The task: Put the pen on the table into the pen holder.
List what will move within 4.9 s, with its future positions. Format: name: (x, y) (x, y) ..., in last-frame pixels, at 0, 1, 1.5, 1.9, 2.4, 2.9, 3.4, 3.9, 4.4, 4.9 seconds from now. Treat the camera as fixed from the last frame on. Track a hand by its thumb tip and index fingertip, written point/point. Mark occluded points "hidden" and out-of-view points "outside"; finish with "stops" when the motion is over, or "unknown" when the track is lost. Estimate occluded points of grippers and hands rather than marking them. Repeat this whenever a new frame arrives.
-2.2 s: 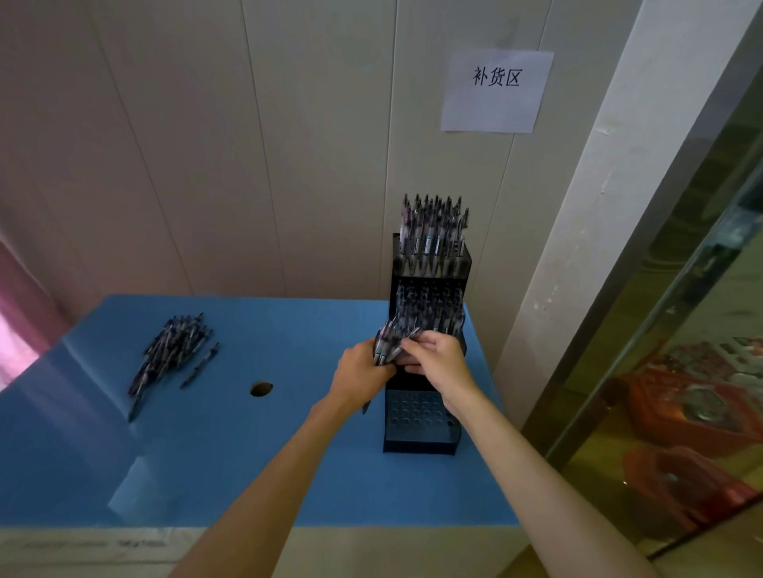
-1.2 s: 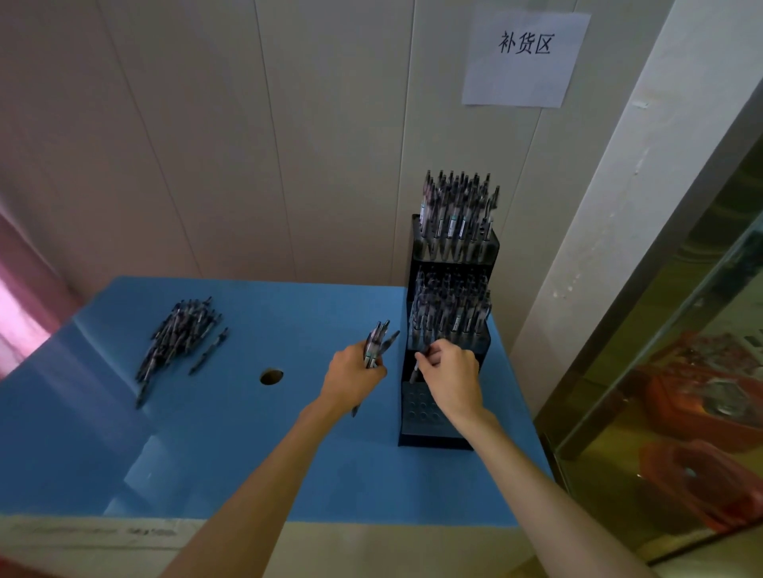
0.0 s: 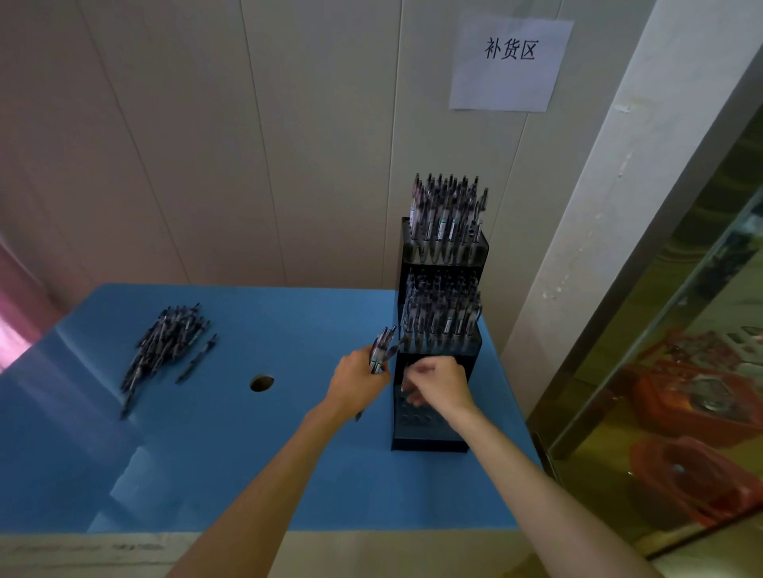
bunch of black gel pens: (379, 355) (395, 360) (370, 347) (367, 346) (368, 353) (381, 356) (395, 358) (397, 361) (384, 357) (388, 354)
black gel pen: hidden (422, 353) (429, 363) (423, 369) (416, 378) hidden hidden hidden (417, 377) (417, 377)
black gel pen: hidden hidden hidden hidden hidden hidden (403, 352) (429, 349) (442, 371) (429, 377)
left hand: (381, 377)/(380, 375) (405, 379)/(405, 369) (387, 349)/(381, 350) (380, 361)/(358, 364) (379, 368)/(362, 371) (389, 371)/(377, 378) (409, 370)/(401, 385) (411, 379)/(403, 384) (397, 371)/(378, 374) (398, 368)/(380, 371)
right hand: (407, 372)/(403, 381) (438, 340)/(432, 343) (442, 339)/(442, 343) (425, 356)/(427, 359) (413, 371)/(425, 389) (402, 361)/(396, 356) (405, 356)/(395, 345) (436, 346)/(436, 341) (449, 363)/(451, 358) (426, 378)/(439, 395)

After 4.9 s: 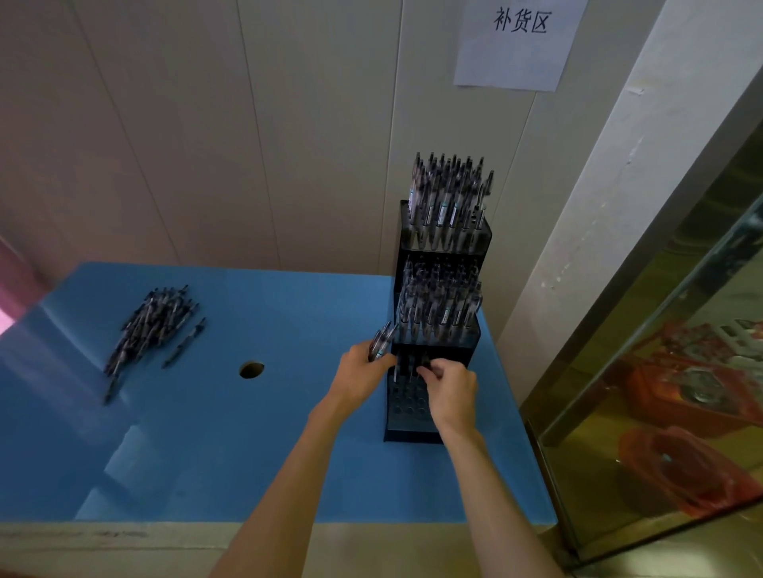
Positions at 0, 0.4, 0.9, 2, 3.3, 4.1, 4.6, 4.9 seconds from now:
bunch of black gel pens: (381, 344) (384, 349) (392, 358) hidden hidden hidden hidden hidden
black gel pen: hidden hidden (403, 351) (447, 361) hidden (436, 370) stops
black gel pen: hidden hidden hidden (386, 344) (400, 359) (460, 367) (449, 370) (448, 372)
left hand: (392, 359)/(374, 362) (396, 364)/(377, 367) (405, 374)/(397, 383) (392, 360)/(374, 365) (408, 373)/(401, 389) (395, 383)/(394, 369) stops
right hand: (421, 369)/(434, 388) (440, 381)/(435, 372) (403, 353)/(397, 350) (452, 345)/(457, 343) (407, 362)/(399, 356) (466, 349)/(466, 346) (448, 364)/(450, 363) (446, 370)/(448, 379)

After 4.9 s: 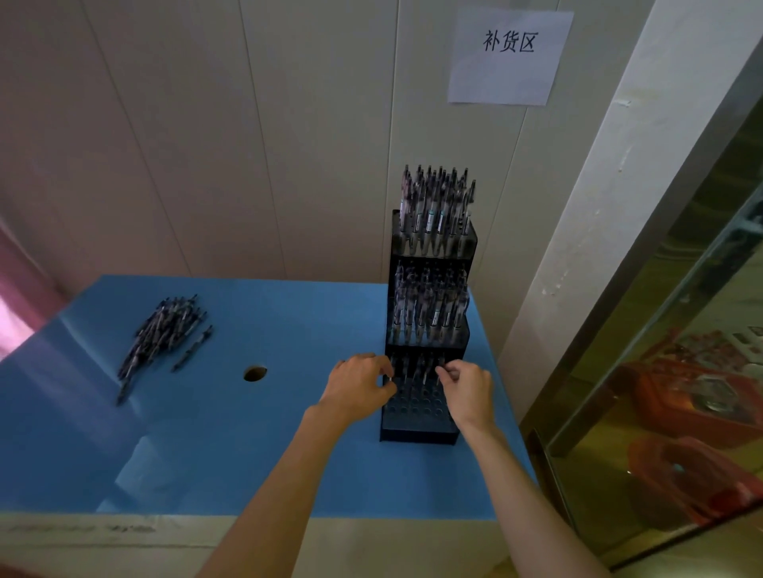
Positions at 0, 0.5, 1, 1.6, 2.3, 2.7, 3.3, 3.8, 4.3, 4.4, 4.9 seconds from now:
bunch of black gel pens: hidden hidden hidden hidden hidden hidden (120, 358) (111, 324) (139, 311) (142, 312) (102, 320)
left hand: (390, 379)/(390, 371) (362, 397)/(362, 381) (237, 431)/(234, 406) (34, 427)/(44, 400) (32, 366)/(41, 354) (78, 346)/(77, 344) (123, 372)/(109, 376) (103, 339)/(98, 349) (143, 313)/(128, 324) (145, 314)/(130, 325) (102, 328)/(97, 340)
right hand: (438, 371)/(440, 379) (405, 367)/(412, 384) (302, 399)/(308, 394) (125, 409)/(144, 394) (102, 361)/(114, 356) (123, 335)/(134, 333) (143, 337)/(152, 336) (161, 336)/(165, 336) (178, 337)/(180, 338) stops

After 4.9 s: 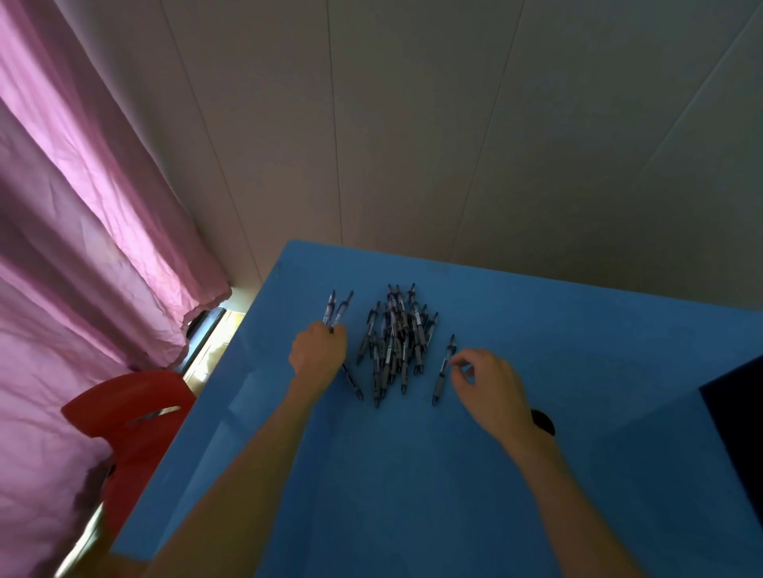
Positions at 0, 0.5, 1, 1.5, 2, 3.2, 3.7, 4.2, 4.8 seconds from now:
bunch of black gel pens: (333, 317) (338, 339) (350, 316) (353, 333) (361, 347) (333, 320) (334, 329) (348, 333) (441, 364)
left hand: (335, 329)/(329, 344) (331, 351)/(324, 375) (355, 330)/(336, 337) (366, 356)/(340, 360) (370, 373)/(346, 375) (350, 316)/(340, 330) (351, 330)/(350, 344) (354, 360)/(350, 369) (444, 409)/(423, 415)
right hand: (455, 366)/(451, 363) (443, 370)/(439, 365) (458, 375)/(452, 372) (449, 376)/(444, 373) (448, 380)/(443, 379) (423, 351)/(418, 348) (428, 356)/(426, 344) (438, 365)/(435, 352) (549, 463)/(555, 436)

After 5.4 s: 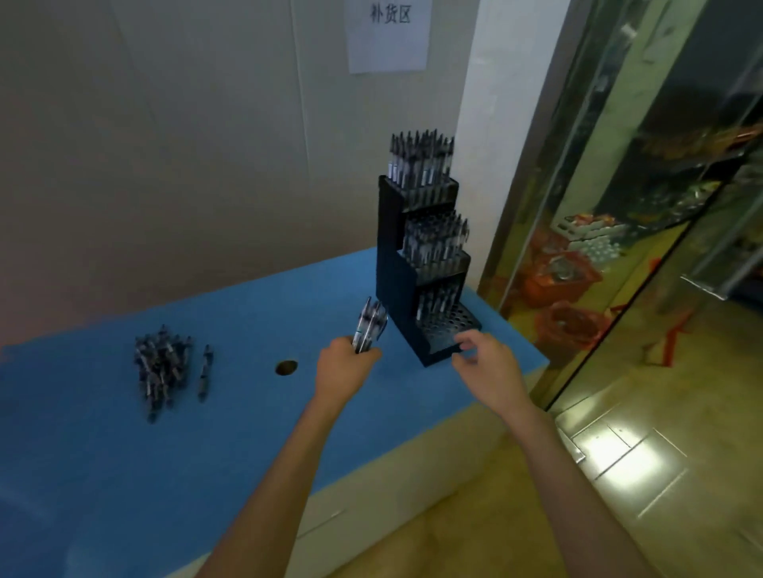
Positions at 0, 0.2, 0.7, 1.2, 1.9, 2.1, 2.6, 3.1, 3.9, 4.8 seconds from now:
bunch of black gel pens: (368, 328) (431, 324) (496, 297) (476, 281) (461, 289) (453, 295) (435, 302) (432, 304) (434, 304) (423, 310)
black gel pen: hidden hidden hidden hidden (475, 283) (480, 269) (474, 281) (461, 292) (461, 289) hidden
left hand: (375, 355)/(359, 360) (437, 351)/(424, 356) (501, 322)/(493, 326) (482, 300)/(480, 305) (479, 304)/(476, 313) (463, 313)/(465, 319) (444, 318)/(446, 325) (441, 320)/(441, 327) (444, 323)/(443, 328) (433, 330)/(435, 334)
right hand: (455, 353)/(454, 338) (522, 345)/(518, 331) (561, 318)/(554, 306) (506, 281)/(499, 278) (480, 281)/(478, 285) (487, 261)/(482, 263) (472, 275)/(472, 276) (458, 297)/(476, 301) (460, 291)/(473, 303) (456, 271)/(457, 274)

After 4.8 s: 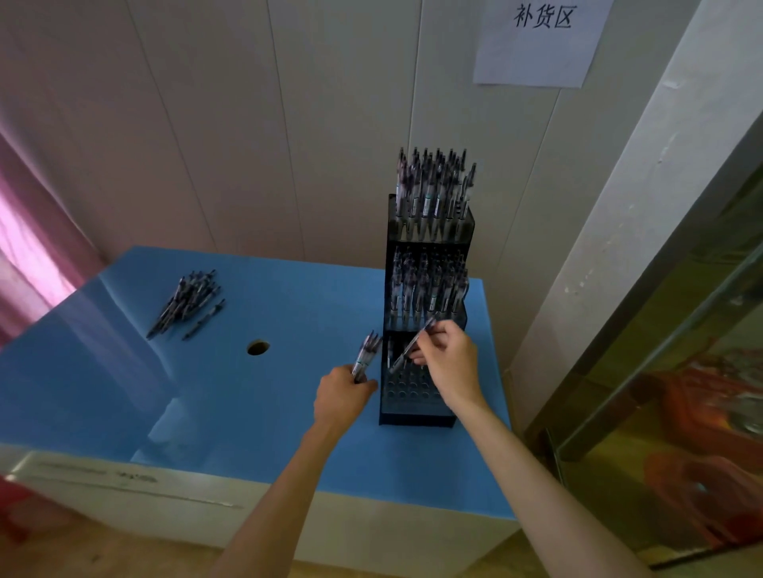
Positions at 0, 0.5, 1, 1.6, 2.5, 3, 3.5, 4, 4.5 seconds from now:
bunch of black gel pens: (366, 358) (356, 352) (358, 353) (362, 353) (376, 356) (360, 348) (360, 345) (365, 340) (373, 342)
black gel pen: (412, 344) (397, 352) (392, 359) stops
black gel pen: hidden hidden hidden hidden (388, 352) (411, 352) (406, 354) (404, 358) (406, 362)
left hand: (371, 386)/(357, 390) (361, 380)/(346, 383) (361, 380)/(346, 383) (367, 382)/(351, 384) (387, 381)/(375, 390) (367, 374)/(348, 377) (367, 370)/(349, 375) (372, 365)/(353, 370) (380, 368)/(359, 372)
right hand: (422, 332)/(421, 336) (400, 342)/(403, 339) (392, 354)/(398, 371) (393, 363)/(398, 380) (388, 350)/(384, 350) (415, 335)/(421, 339) (402, 345)/(408, 346) (399, 356)/(409, 365) (406, 372)/(416, 380)

